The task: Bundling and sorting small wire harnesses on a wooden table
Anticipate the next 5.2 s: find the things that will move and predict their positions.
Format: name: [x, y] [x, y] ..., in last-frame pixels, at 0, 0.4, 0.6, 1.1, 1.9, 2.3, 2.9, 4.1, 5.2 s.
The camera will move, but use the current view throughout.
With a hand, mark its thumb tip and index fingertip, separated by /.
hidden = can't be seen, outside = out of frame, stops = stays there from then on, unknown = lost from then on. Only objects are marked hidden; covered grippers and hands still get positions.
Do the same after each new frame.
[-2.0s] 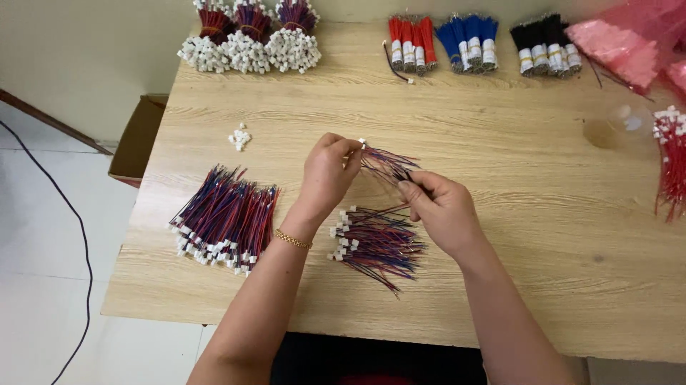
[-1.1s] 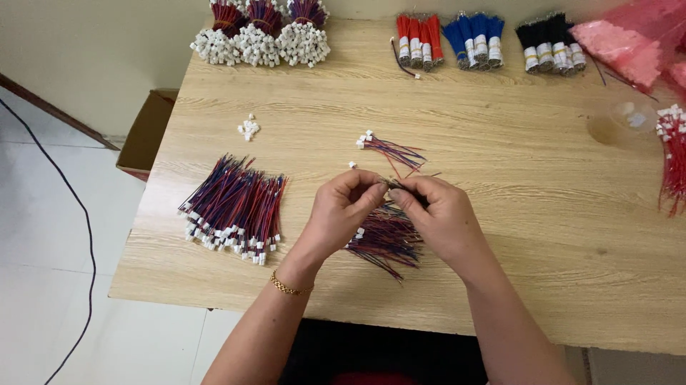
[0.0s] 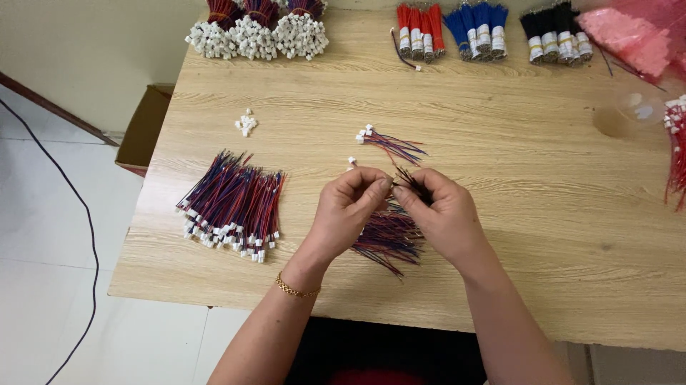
bunch of black wires: [418, 187] [420, 185] [418, 185] [418, 188] [438, 176] [421, 178] [418, 188] [424, 195] [405, 201]
wire harness with white connector: hidden hidden hidden hidden [376, 176] [372, 177] [385, 156] [392, 191] [387, 198]
left hand: [387, 184]/[389, 181] [379, 180]/[386, 181] [373, 177]/[382, 179] [378, 180]/[385, 182] [352, 199]/[353, 195] [353, 163]/[361, 154] [355, 170]/[365, 165] [379, 195]/[381, 186] [374, 202]/[379, 195]
right hand: [398, 191]/[399, 187] [400, 184]/[401, 188] [399, 189]/[402, 190] [399, 191]/[403, 193] [425, 173]/[412, 180] [418, 180]/[414, 188] [407, 189]/[404, 192] [406, 194]/[408, 195] [385, 199]/[393, 199]

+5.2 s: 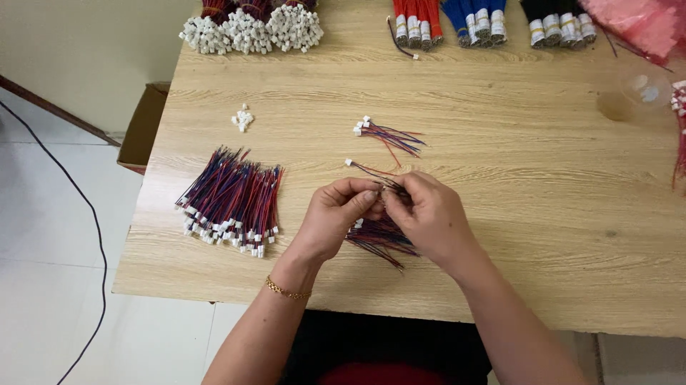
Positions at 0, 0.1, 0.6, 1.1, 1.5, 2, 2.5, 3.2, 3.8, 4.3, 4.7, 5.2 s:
bunch of black wires: [401, 191] [398, 195] [426, 160] [411, 176] [413, 185] [410, 185] [412, 184] [412, 186] [409, 188] [402, 190] [431, 163] [435, 160]
wire harness with white connector: [373, 171] [373, 171] [373, 171] [372, 171] [375, 178] [388, 185] [385, 190] [385, 190] [387, 190] [384, 185] [394, 181] hidden
left hand: [371, 194]/[376, 187] [371, 198]/[377, 192] [359, 188]/[362, 174] [350, 165]/[350, 160] [365, 171]/[366, 161] [380, 179]/[383, 178] [373, 174]/[385, 177] [372, 175]/[384, 177] [374, 179]/[384, 179] [375, 181]/[382, 180] [378, 173]/[381, 173] [363, 141]/[360, 131]
right hand: [380, 190]/[389, 190] [380, 194]/[388, 193] [414, 162]/[405, 176] [397, 177]/[392, 186] [397, 182]/[395, 185] [398, 184]/[395, 185] [397, 189]/[401, 189] [396, 187]/[398, 189] [394, 188]/[397, 192] [386, 187]/[388, 192] [414, 163]/[410, 172] [433, 161]/[430, 171]

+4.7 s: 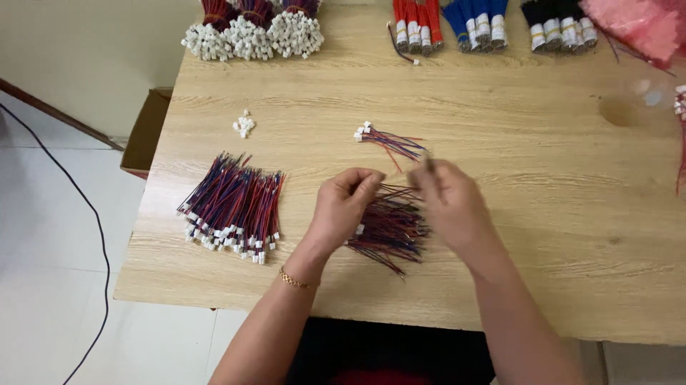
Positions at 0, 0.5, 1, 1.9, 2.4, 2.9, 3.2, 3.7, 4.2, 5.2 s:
bunch of black wires: [431, 170] [435, 167] [425, 169] [425, 187] [417, 188] [414, 189] [410, 191] [407, 184] [427, 163] [406, 187]
wire harness with white connector: hidden [385, 143] [388, 146] [394, 178] [393, 185] [390, 188] [389, 190] [384, 189] hidden hidden
wire harness with white connector: hidden hidden hidden hidden hidden hidden hidden hidden [386, 147] [392, 190]
left hand: [378, 179]/[381, 179] [363, 146]/[360, 136] [355, 142]/[356, 134] [375, 179]/[378, 169] [378, 185]/[380, 173] [379, 190]/[381, 171] [383, 191]/[385, 175] [374, 190]/[375, 174] [366, 145]/[365, 136] [384, 190]/[384, 186]
right hand: [413, 169]/[410, 179] [432, 168]/[430, 177] [422, 172]/[418, 173] [407, 189]/[409, 182] [403, 188]/[404, 186] [399, 190]/[403, 188] [392, 189]/[394, 188] [391, 185]/[390, 185] [426, 168]/[419, 169] [399, 190]/[396, 188]

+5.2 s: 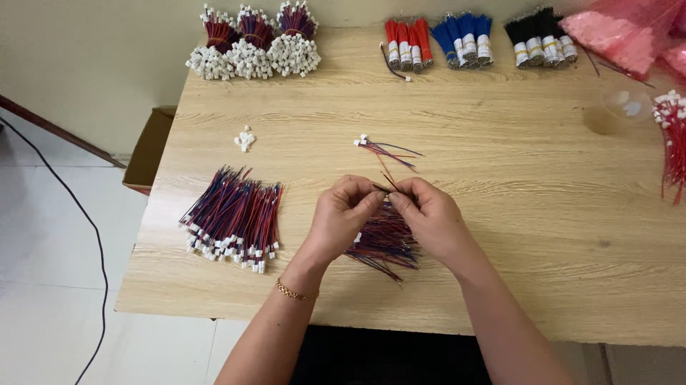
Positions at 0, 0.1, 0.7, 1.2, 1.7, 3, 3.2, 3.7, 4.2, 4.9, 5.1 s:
bunch of black wires: [400, 192] [400, 194] [405, 193] [397, 194] [392, 196] [426, 168] [425, 167] [423, 180] [403, 189] stops
wire harness with white connector: hidden hidden hidden hidden hidden [390, 148] [392, 149] [385, 157] [383, 190] stops
left hand: [380, 197]/[379, 192] [377, 198]/[378, 195] [364, 193]/[370, 184] [365, 196]/[369, 185] [370, 197]/[371, 188] [365, 145]/[366, 141] [370, 144]/[369, 143] [356, 173]/[361, 163] [369, 195]/[372, 184] stops
right hand: [393, 196]/[390, 194] [390, 197]/[390, 195] [389, 196]/[390, 197] [383, 199]/[390, 199] [381, 199]/[388, 197] [415, 164]/[410, 164] [411, 168]/[411, 168] [402, 176]/[403, 175] [391, 186]/[391, 183] [388, 190]/[393, 193] [387, 193]/[393, 194]

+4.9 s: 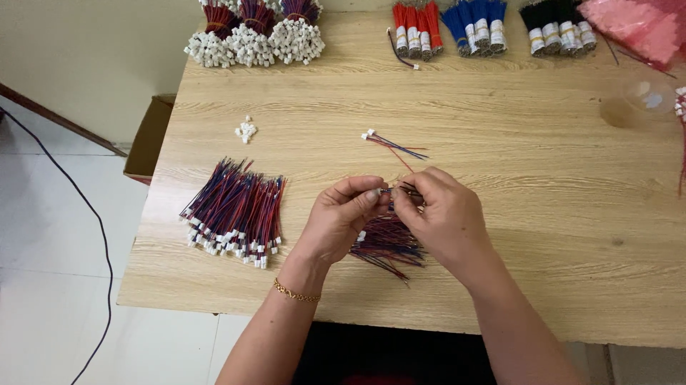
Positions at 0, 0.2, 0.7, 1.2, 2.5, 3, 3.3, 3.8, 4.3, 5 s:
bunch of black wires: [411, 191] [407, 192] [416, 174] [429, 168] [418, 188] [408, 191] [410, 192] [410, 193] [407, 194] [419, 170]
wire harness with white connector: hidden hidden hidden [395, 148] [392, 185] [390, 192] [391, 192] [391, 191] [391, 194] hidden
left hand: [374, 195]/[378, 183] [377, 196]/[380, 183] [367, 187]/[370, 176] [373, 135]/[372, 134] [375, 186]/[381, 176] [373, 193]/[379, 186] [374, 191]/[380, 184] [376, 191]/[381, 183] [382, 195]/[386, 186] [366, 141]/[364, 125]
right hand: [395, 188]/[399, 191] [393, 191]/[399, 192] [409, 167]/[398, 174] [422, 170]/[421, 171] [405, 183]/[404, 180] [397, 193]/[399, 197] [398, 193]/[403, 196] [397, 193]/[403, 201] [395, 191]/[399, 198] [421, 171]/[421, 173]

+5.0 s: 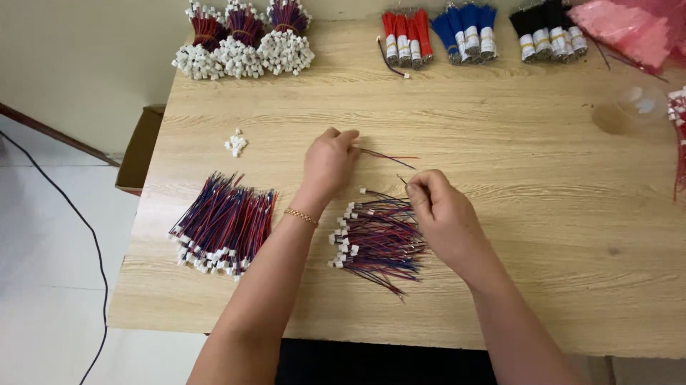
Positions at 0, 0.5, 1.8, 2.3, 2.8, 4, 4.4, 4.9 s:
bunch of black wires: [408, 185] [405, 200] hidden hidden hidden hidden hidden hidden
loose pile of wire harnesses: [377, 237] [377, 237] [377, 237] [377, 237] [377, 237] [372, 225] [380, 223] [373, 223]
wire harness with white connector: [381, 155] [390, 176] [383, 215] [381, 213] [383, 217] hidden hidden hidden
left hand: [357, 152]/[355, 136] [367, 182]/[367, 173] [370, 211]/[373, 201] [370, 211]/[373, 201] [375, 212]/[378, 204] [321, 240]/[323, 219] [337, 258]/[333, 238] [230, 219]/[174, 196]
right hand: [410, 187]/[411, 188] [399, 198]/[398, 197] [393, 212]/[396, 220] [388, 215]/[395, 219] [388, 213]/[392, 218] [382, 247]/[382, 208] [388, 245]/[393, 199] [395, 231]/[386, 213]

